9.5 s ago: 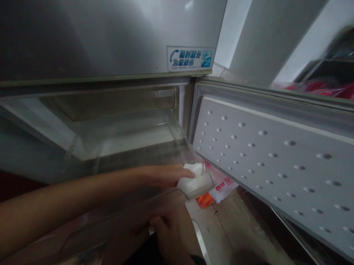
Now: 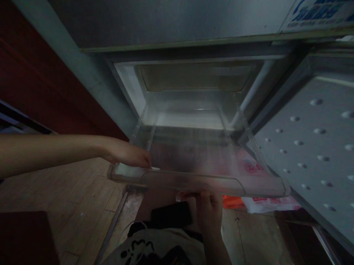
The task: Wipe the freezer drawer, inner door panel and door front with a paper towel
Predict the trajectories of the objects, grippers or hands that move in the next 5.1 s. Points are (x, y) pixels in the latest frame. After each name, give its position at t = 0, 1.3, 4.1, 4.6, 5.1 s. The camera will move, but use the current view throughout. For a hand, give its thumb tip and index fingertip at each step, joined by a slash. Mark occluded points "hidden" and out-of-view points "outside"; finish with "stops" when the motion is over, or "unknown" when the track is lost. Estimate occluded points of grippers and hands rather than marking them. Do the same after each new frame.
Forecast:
white paper towel: (132, 171) hidden (134, 171) (147, 163) (160, 156)
right hand: (197, 190)/(184, 196) (198, 189)/(184, 195) (198, 189)/(186, 196) (200, 191)/(192, 200) (198, 191)/(188, 199)

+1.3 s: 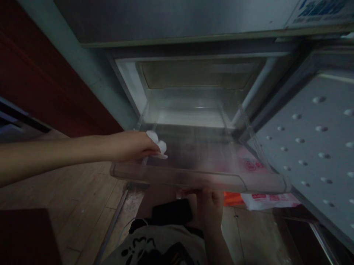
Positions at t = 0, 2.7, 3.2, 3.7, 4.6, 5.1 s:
white paper towel: hidden (136, 168) (149, 161) (162, 153) (134, 166) (138, 167)
right hand: (200, 186)/(186, 192) (200, 186)/(188, 193) (201, 188)/(193, 197) (200, 188)/(189, 196) stops

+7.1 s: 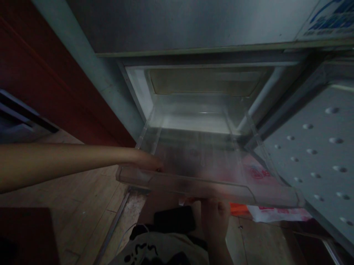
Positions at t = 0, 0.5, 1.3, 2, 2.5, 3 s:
white paper towel: (154, 165) (139, 173) (143, 172) (165, 164) (157, 172) (158, 154)
left hand: (158, 175)/(157, 185) (153, 178)/(148, 188) (160, 169)/(154, 176) (164, 165)/(159, 169) (163, 170)/(159, 175) (167, 142)/(161, 148)
right hand: (204, 196)/(193, 203) (207, 196)/(200, 210) (204, 195)/(192, 204) stops

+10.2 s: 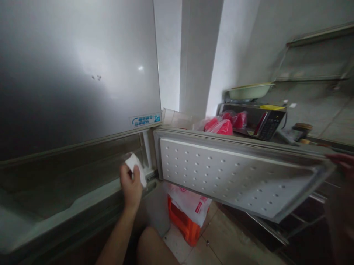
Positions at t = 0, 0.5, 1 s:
white paper towel: (136, 169) (155, 141) (163, 143)
left hand: (138, 166)/(136, 166) (172, 146)/(165, 135) (182, 150)/(179, 135)

